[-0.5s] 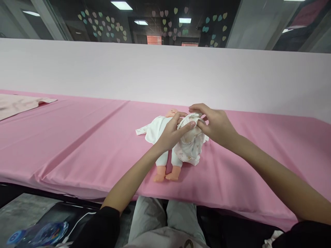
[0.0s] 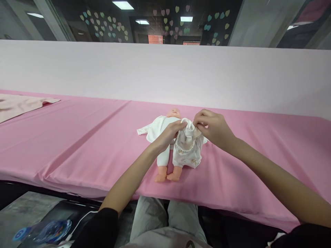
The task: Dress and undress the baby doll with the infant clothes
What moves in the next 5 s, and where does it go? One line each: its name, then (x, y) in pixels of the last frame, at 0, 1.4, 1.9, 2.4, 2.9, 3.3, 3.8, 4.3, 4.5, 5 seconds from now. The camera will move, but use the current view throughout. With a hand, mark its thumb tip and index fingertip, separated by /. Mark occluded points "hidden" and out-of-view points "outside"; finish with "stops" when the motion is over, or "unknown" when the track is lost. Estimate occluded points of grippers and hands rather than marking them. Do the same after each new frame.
white patterned baby pants: (188, 143) (192, 135) (176, 137) (178, 126) (171, 145) (169, 153) (168, 155) (170, 161) (174, 163) (175, 163)

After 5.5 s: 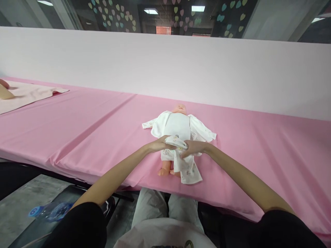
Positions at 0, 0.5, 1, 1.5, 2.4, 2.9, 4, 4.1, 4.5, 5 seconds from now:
white patterned baby pants: (181, 156) (181, 155) (181, 154) (181, 153) (178, 160) (165, 148) (171, 158) (171, 156) (176, 154) (174, 148)
left hand: (178, 150)/(181, 144) (177, 143)/(177, 137) (177, 137)/(179, 133) (178, 139)/(179, 132) unknown
right hand: (183, 159)/(181, 153) (182, 144)/(179, 139) (182, 149)/(178, 144) (184, 150)/(184, 152) (185, 157)/(175, 151) (169, 142)/(168, 138) (181, 170)/(175, 149) (179, 168)/(176, 147) (180, 160)/(177, 146) (178, 147)/(175, 138)

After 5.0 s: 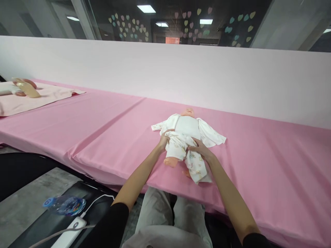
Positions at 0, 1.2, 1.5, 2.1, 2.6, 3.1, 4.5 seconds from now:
white patterned baby pants: (184, 150) (190, 155) (188, 153) (188, 155) (187, 155) (184, 153) (184, 152)
left hand: (169, 140)/(174, 131) (194, 147)/(195, 132) (187, 138)/(189, 130) (191, 141)/(193, 133) (192, 143)/(193, 135) (188, 139)/(190, 134) (187, 138)/(189, 131)
right hand: (188, 149)/(185, 139) (195, 140)/(194, 135) (194, 138)/(191, 135) (192, 139)/(189, 135) (192, 141)/(190, 134) (190, 143)/(189, 134) (192, 142)/(192, 134)

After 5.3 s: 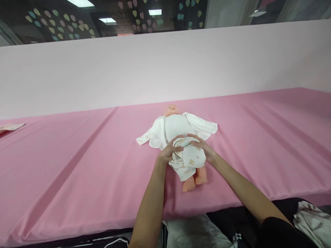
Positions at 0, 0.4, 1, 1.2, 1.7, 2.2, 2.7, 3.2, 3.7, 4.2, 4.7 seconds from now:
white patterned baby pants: (186, 157) (184, 158) (188, 156) (188, 155) (188, 156) (188, 156) (189, 156) (189, 155) (190, 155) (188, 155) (196, 165)
left hand: (184, 149)/(185, 136) (179, 146)/(180, 134) (183, 150)/(183, 132) (180, 150)/(179, 132) (187, 155)/(179, 131) (185, 153)/(183, 132) (187, 150)/(176, 130) (184, 149)/(175, 130) (193, 155)/(186, 135) (189, 152)/(184, 136) (193, 159)/(195, 156)
right hand: (191, 142)/(188, 135) (190, 160)/(179, 143) (198, 143)/(188, 134) (200, 150)/(188, 137) (199, 150)/(187, 136) (197, 152)/(185, 134) (196, 149)/(187, 130) (195, 157)/(185, 135) (194, 147)/(191, 134) (194, 153)/(188, 137) (212, 182)/(205, 160)

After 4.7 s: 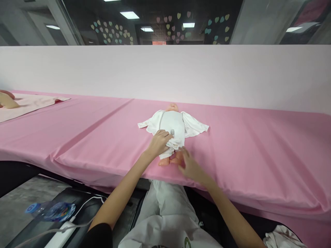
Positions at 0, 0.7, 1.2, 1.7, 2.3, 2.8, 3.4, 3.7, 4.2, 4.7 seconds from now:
white patterned baby pants: (170, 147) (170, 149) (169, 147) (170, 145) (172, 145) (174, 144) (176, 146) (174, 141) stops
left hand: (169, 142)/(172, 140) (171, 146)/(173, 144) (166, 145)/(175, 140) (167, 146)/(169, 143) (170, 142)/(173, 132) (172, 148)/(176, 133) (169, 145)/(171, 138) (167, 128)/(166, 131) (173, 130)/(174, 126) (163, 134)/(161, 135)
right hand: (179, 163)/(179, 146) (177, 140)/(180, 129) (172, 150)/(173, 136) (177, 146)/(176, 136) (175, 146)/(178, 136) (181, 144)/(185, 133) (186, 144)/(180, 135) (184, 134)/(181, 131) (174, 130)/(173, 127) (182, 131)/(184, 132)

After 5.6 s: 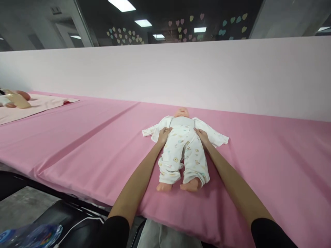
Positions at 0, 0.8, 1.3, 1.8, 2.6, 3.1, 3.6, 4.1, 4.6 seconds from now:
white patterned baby pants: (183, 152) (179, 152) (199, 151) (185, 152) (183, 149) (181, 149) stops

